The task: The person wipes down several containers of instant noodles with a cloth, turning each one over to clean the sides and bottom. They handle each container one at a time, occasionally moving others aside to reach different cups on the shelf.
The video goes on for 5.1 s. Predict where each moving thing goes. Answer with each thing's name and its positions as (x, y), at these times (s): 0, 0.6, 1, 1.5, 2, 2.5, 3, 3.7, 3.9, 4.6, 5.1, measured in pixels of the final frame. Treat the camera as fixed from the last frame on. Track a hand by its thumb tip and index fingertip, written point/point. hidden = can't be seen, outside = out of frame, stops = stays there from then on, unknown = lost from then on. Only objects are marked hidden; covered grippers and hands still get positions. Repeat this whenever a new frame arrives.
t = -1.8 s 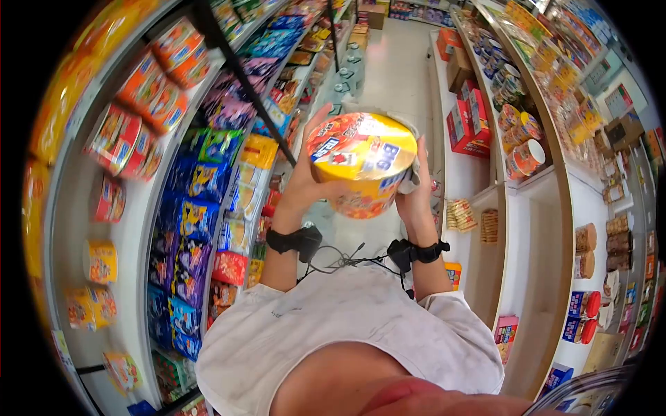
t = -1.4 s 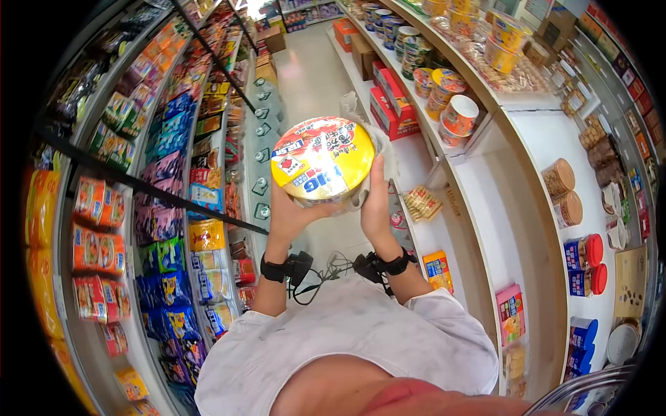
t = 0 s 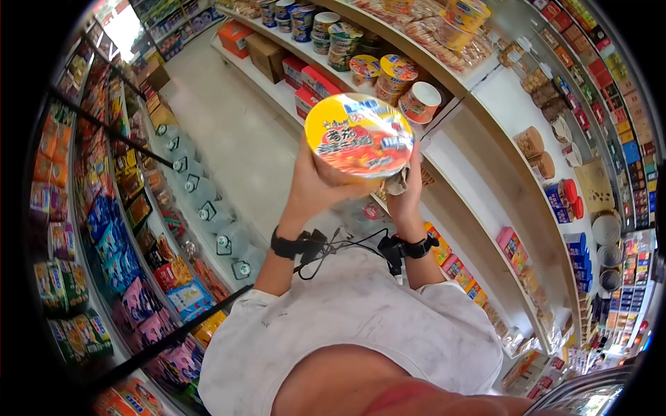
yellow instant noodle cup: (359, 140) (491, 116) (526, 117) (527, 96) (517, 96) (523, 95) (523, 94) hidden hidden hidden hidden
gray cleaning cloth: (399, 179) (493, 153) (540, 132) (530, 109) (521, 98) (518, 101) (446, 77) outside outside outside outside
left hand: (366, 191)/(333, 130) (483, 149)/(472, 96) (506, 140)/(507, 96) (511, 112)/(511, 88) (513, 115)/(513, 87) (498, 112)/(497, 90) (352, 109)/(349, 107) outside outside outside outside
right hand: (413, 145)/(394, 129) (495, 145)/(485, 132) (540, 142)/(532, 129) (522, 108)/(520, 108) (518, 98)/(516, 97) (513, 103)/(514, 101) (470, 75)/(453, 70) (331, 409)/(327, 415) outside outside outside

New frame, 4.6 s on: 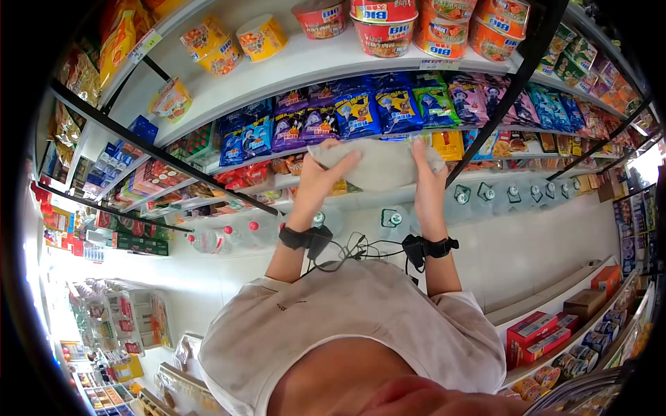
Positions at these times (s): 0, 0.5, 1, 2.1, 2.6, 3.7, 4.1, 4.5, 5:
gray cleaning cloth: (379, 164) (360, 171) (258, 175) (279, 158) (286, 162) (293, 168) (269, 157) (231, 178) (215, 174)
left hand: (356, 155)/(352, 156) (339, 187)/(342, 171) (256, 171)/(259, 161) (266, 163)/(260, 154) (273, 163)/(269, 147) (254, 145)/(255, 143) (239, 143)/(276, 146) (232, 180)/(239, 161) (205, 179)/(212, 174)
right hand: (420, 143)/(413, 148) (374, 153)/(379, 150) (258, 172)/(262, 161) (290, 161)/(288, 149) (294, 165)/(296, 150) (299, 172)/(303, 167) (267, 188)/(266, 177) (232, 192)/(225, 176) (217, 171)/(229, 165)

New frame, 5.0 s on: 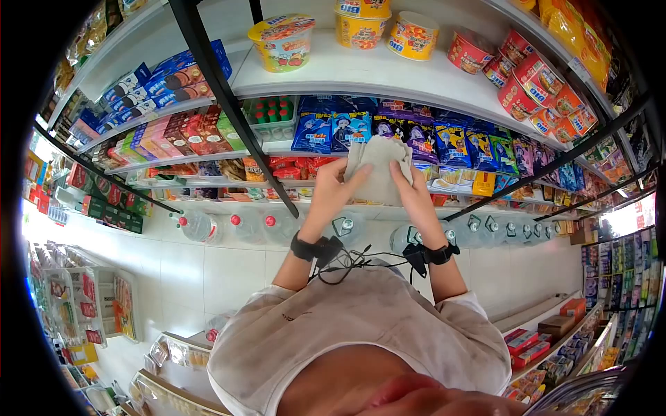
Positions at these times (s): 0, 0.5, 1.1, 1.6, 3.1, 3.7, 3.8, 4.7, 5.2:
yellow instant noodle cup: (362, 7) (362, 7) outside (367, 46) (488, 182) (520, 159) (513, 161) (425, 184) (445, 189)
gray cleaning cloth: (378, 168) (433, 36) (435, 4) (406, 18) (530, 164) (548, 186) (541, 180) (454, 149) (486, 190)
left hand: (368, 171)/(369, 166) (358, 29)/(352, 22) outside (394, 62)/(345, 21) (488, 231)/(502, 143) (513, 198)/(525, 149) (501, 192)/(517, 152) (409, 211)/(438, 130) (439, 198)/(446, 147)
right hand: (392, 167)/(388, 162) (449, 29)/(436, 24) (430, 1)/(426, 1) (422, 29)/(387, 23) (541, 180)/(515, 156) (533, 212)/(537, 178) (524, 204)/(530, 171) (468, 162)/(439, 159) (490, 196)/(476, 181)

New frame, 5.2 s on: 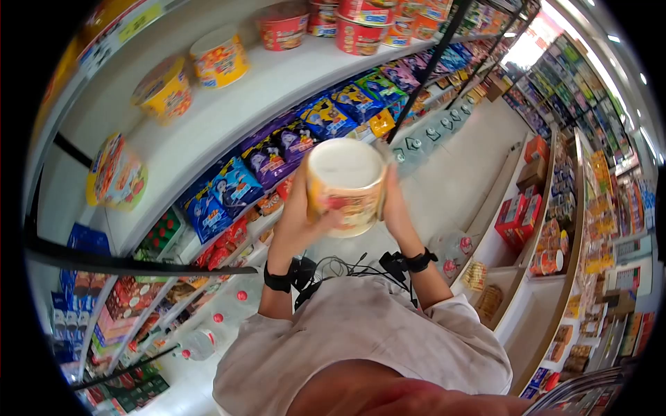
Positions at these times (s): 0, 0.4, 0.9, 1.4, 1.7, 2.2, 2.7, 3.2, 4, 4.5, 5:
yellow instant noodle cup: (346, 187) (414, 195) (500, 192) (521, 200) (521, 191) (513, 179) (490, 142) (499, 159) (563, 232) (570, 230) (569, 237)
gray cleaning cloth: (384, 158) (442, 173) (497, 215) (515, 225) (529, 216) (534, 187) (527, 158) (531, 168) (571, 250) (564, 263) (570, 260)
left hand: (345, 214)/(315, 156) (422, 224)/(409, 156) (508, 209)/(502, 164) (531, 217)/(532, 179) (521, 189)/(519, 163) (512, 194)/(519, 152) (474, 145)/(462, 126) (482, 167)/(480, 134) (548, 242)/(575, 208) (573, 220)/(566, 212) (557, 240)/(580, 218)
right hand: (392, 165)/(369, 155) (454, 173)/(425, 165) (517, 200)/(500, 185) (532, 212)/(520, 198) (541, 211)/(526, 198) (543, 189)/(525, 178) (520, 169)/(508, 149) (531, 179)/(516, 164) (573, 249)/(566, 240) (569, 262)/(564, 252) (576, 259)/(570, 253)

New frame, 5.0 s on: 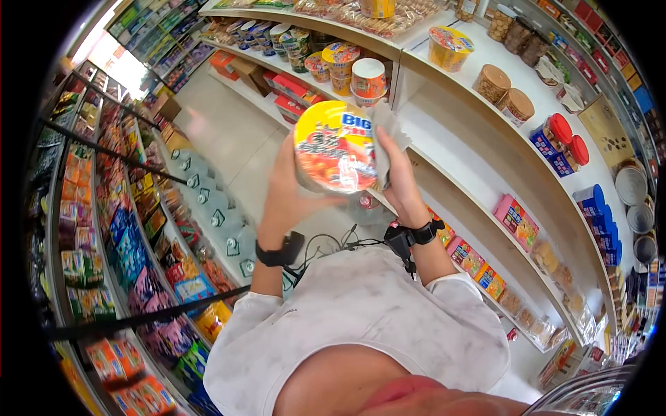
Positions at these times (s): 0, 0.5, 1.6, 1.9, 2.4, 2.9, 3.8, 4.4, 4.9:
yellow instant noodle cup: (336, 148) (229, 136) (245, 120) (257, 121) (307, 108) (400, 74) (458, 50) (453, 36) (457, 14)
gray cleaning cloth: (387, 133) (234, 138) (285, 98) (271, 115) (344, 122) (444, 85) (497, 56) (488, 44) (474, 36)
left hand: (344, 193)/(293, 125) (202, 142)/(226, 125) (216, 122)/(245, 110) (233, 123)/(255, 115) (279, 110)/(284, 81) (385, 83)/(383, 55) (430, 34)/(440, 32) (450, 46)/(439, 20) (466, 32)/(438, 3)
right hand: (387, 124)/(370, 122) (234, 149)/(231, 118) (279, 89)/(295, 83) (263, 108)/(276, 107) (351, 91)/(337, 90) (446, 70)/(431, 66) (503, 54)/(488, 44) (495, 37)/(478, 33) (478, 31)/(470, 31)

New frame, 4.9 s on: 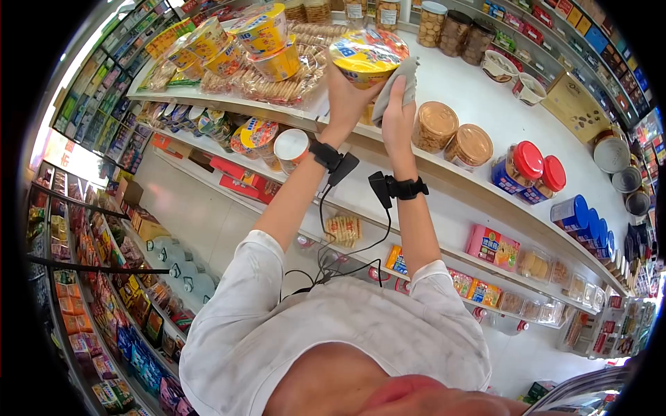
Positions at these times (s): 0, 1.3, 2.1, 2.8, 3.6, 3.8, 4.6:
yellow instant noodle cup: (367, 59) (363, 92) (363, 92) hidden hidden hidden hidden
gray cleaning cloth: (396, 87) (217, 320) outside outside outside outside outside
left hand: (385, 81)/(339, 49) outside unknown
right hand: (400, 80)/(390, 77) (210, 322)/(194, 296) unknown

